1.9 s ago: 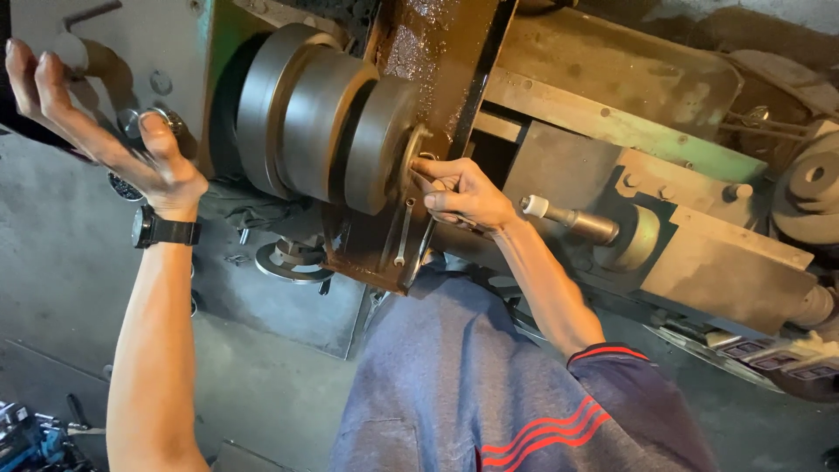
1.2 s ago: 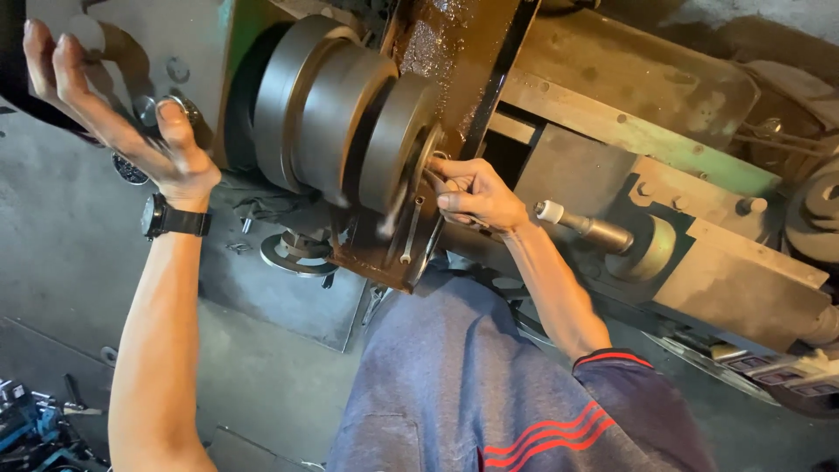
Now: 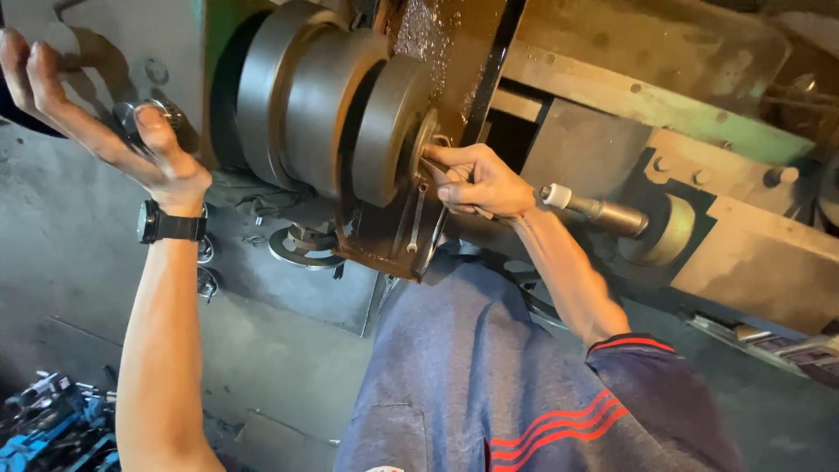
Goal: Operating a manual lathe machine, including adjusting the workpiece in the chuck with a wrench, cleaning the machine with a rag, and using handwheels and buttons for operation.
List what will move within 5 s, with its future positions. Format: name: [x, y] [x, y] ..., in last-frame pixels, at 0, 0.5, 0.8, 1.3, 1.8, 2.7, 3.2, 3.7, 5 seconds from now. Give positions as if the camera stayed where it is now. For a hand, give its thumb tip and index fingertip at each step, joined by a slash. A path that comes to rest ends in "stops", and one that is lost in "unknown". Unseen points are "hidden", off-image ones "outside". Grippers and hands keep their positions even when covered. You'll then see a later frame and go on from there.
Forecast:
strip of sandpaper: [435, 170] [440, 172] [438, 174] [441, 175] [438, 174] [517, 204] [793, 357] [787, 328] hidden
dark olive rag: [260, 197] [260, 197] [260, 197] [260, 197] [260, 197] [260, 197] [260, 197] [260, 197] [177, 445]
left hand: [148, 121]/[44, 61] [136, 128]/[62, 106] [128, 131]/[57, 104] [116, 143]/[38, 107] [96, 138]/[2, 102] [92, 137]/[11, 131] unknown
right hand: [438, 194]/[411, 158] [438, 193]/[416, 173] [438, 196]/[411, 161] [439, 195]/[409, 153] [438, 195]/[406, 154] [521, 244]/[525, 213] [785, 379]/[774, 370] [768, 353]/[752, 348] [343, 359]/[346, 303]

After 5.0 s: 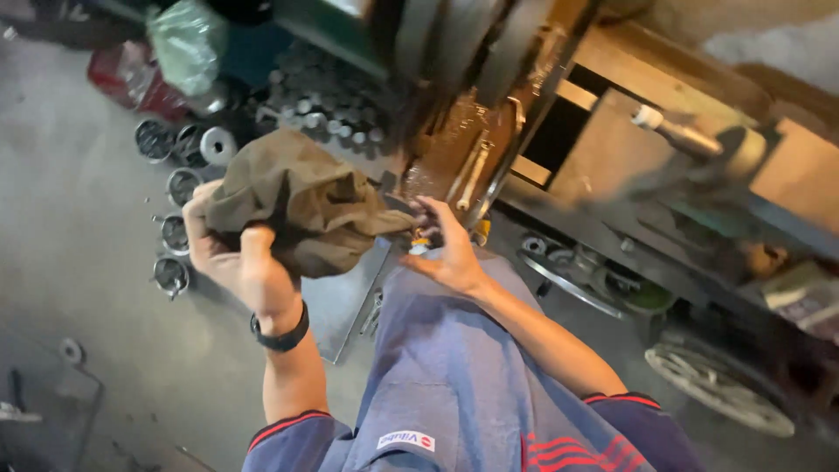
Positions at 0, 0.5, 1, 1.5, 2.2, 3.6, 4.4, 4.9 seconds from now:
dark olive rag: [299, 203] [516, 236] [586, 148] [558, 131] [563, 137] [576, 109] [568, 135] [568, 158]
round steel lathe chuck: [465, 39] [465, 39] [465, 39] [477, 25] [495, 1] [466, 15] stops
left hand: [269, 222]/[246, 211] [418, 201]/[410, 170] [599, 127]/[600, 97] unknown
right hand: [398, 258]/[414, 199] [610, 282]/[609, 271] [577, 129]/[605, 71] [549, 108]/[565, 40] [564, 102]/[558, 65] [562, 97]/[588, 38] [567, 94]/[564, 50] [555, 160]/[534, 133]

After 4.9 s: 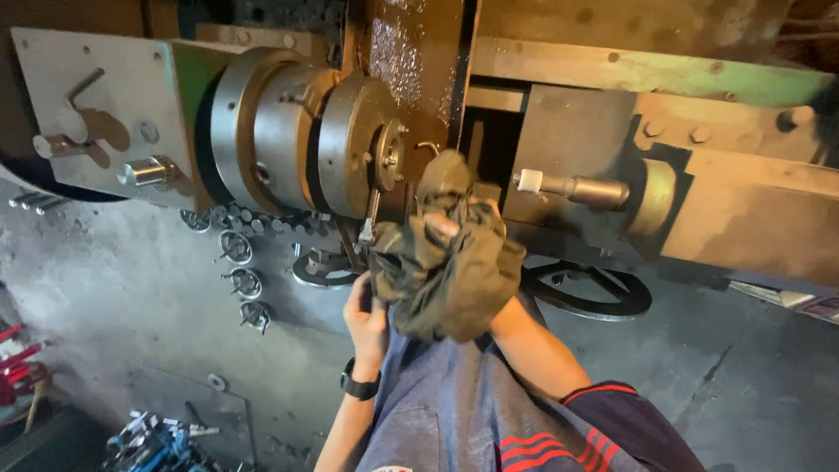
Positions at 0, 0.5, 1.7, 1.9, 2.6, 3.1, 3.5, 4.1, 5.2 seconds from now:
dark olive rag: [446, 256] [319, 325] [389, 315] [390, 300] [478, 286] [461, 256] [472, 255] [432, 231] [381, 293]
round steel lathe chuck: [304, 135] [304, 135] [304, 135] [304, 135] [304, 135] [304, 135] [304, 135] [312, 143] [279, 171]
left hand: [379, 287]/[380, 271] [329, 328]/[310, 303] [325, 325]/[345, 295] [315, 290]/[346, 278] [427, 272]/[426, 248] [440, 267]/[430, 254] [464, 257]/[439, 241] [286, 42]/[263, 20] [344, 287]/[340, 273]
right hand: [435, 259]/[413, 225] [324, 332]/[317, 303] [465, 378]/[463, 378] [498, 338]/[492, 307] [479, 301]/[506, 263] [493, 201]/[487, 200] [459, 221]/[461, 201] [408, 182]/[399, 154] outside/[278, 444]

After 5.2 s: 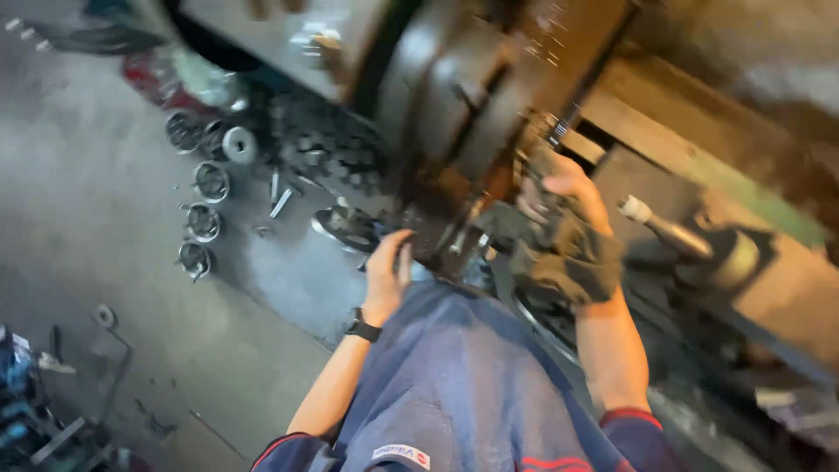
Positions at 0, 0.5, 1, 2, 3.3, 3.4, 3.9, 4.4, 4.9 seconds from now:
dark olive rag: [557, 239] [376, 265] [224, 288] [240, 145] stops
round steel lathe chuck: [452, 111] [452, 111] [452, 111] [452, 111] [459, 77] [455, 77] [465, 78] [453, 80] [456, 81]
small splined steel workpiece: [315, 42] [315, 42] [315, 42] [313, 44] [557, 178] [558, 172] [548, 136] [547, 133] [539, 131]
left hand: [406, 246]/[412, 231] [437, 260]/[443, 243] [333, 296]/[360, 237] [318, 186]/[278, 116] [464, 25]/outside [453, 35]/outside [469, 34]/outside [450, 33]/outside [451, 33]/outside

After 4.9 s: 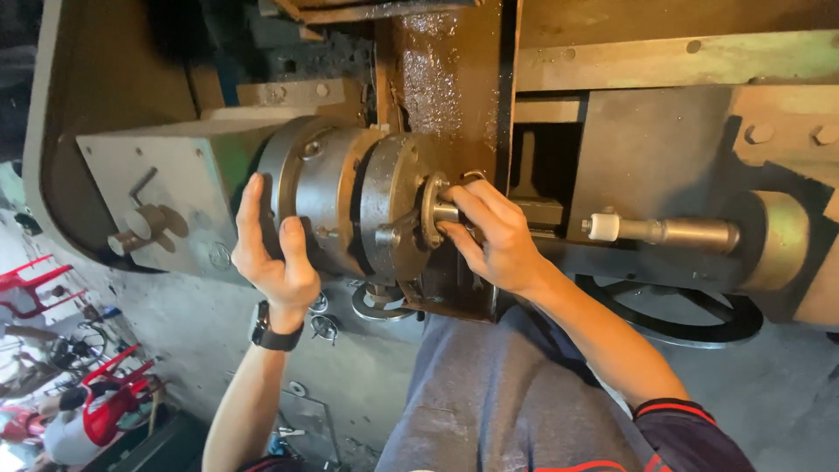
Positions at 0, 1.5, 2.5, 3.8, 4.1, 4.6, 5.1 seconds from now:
round steel lathe chuck: [347, 203] [347, 209] [350, 223] [364, 145] [362, 161] [340, 169] [352, 188]
bent metal rod wrench: [477, 176] hidden [506, 226] [438, 265] [431, 266] [417, 261] [481, 316]
left hand: [283, 219]/[251, 183] [301, 241]/[261, 201] [287, 269]/[241, 249] [456, 224]/[453, 192] [455, 232]/[440, 207] [470, 242]/[441, 215] [493, 221]/[476, 202]
right hand: [443, 219]/[442, 198] [444, 118]/[392, 138] [462, 337]/[484, 322] [395, 350]/[389, 322] [399, 350]/[388, 333] [389, 332]/[379, 311] [461, 366]/[449, 350]

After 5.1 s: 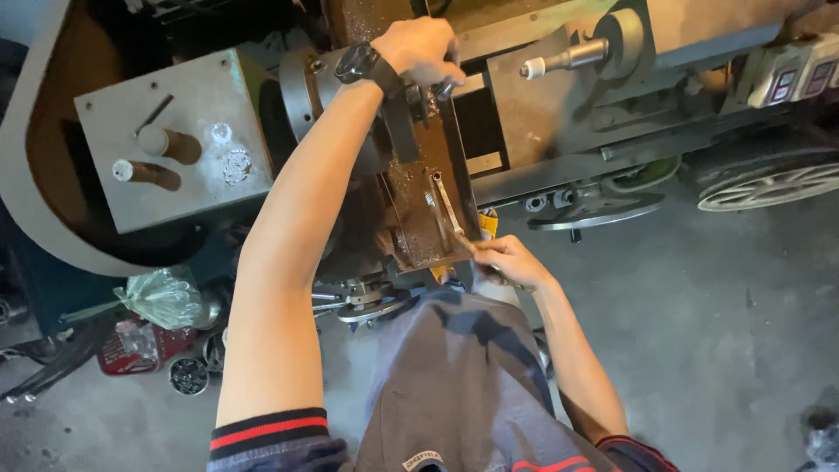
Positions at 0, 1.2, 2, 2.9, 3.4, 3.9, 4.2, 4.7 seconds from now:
strip of sandpaper: hidden hidden hidden [772, 39] [771, 146] [696, 208] [646, 193] [547, 214]
bent metal rod wrench: [469, 245] [453, 155] stops
left hand: [461, 78]/[444, 75] [305, 259]/[285, 245] [520, 250]/[516, 232] [609, 278]/[597, 263] [640, 256]/[635, 243] [699, 200]/[689, 191] [639, 217]/[632, 218] [537, 269]/[530, 253]
right hand: [472, 261]/[455, 258] [298, 240]/[296, 237] [794, 111]/outside [763, 66]/[764, 45] [776, 141]/[781, 124] [699, 215]/[690, 195] [645, 193]/[639, 191] [540, 218]/[548, 219]

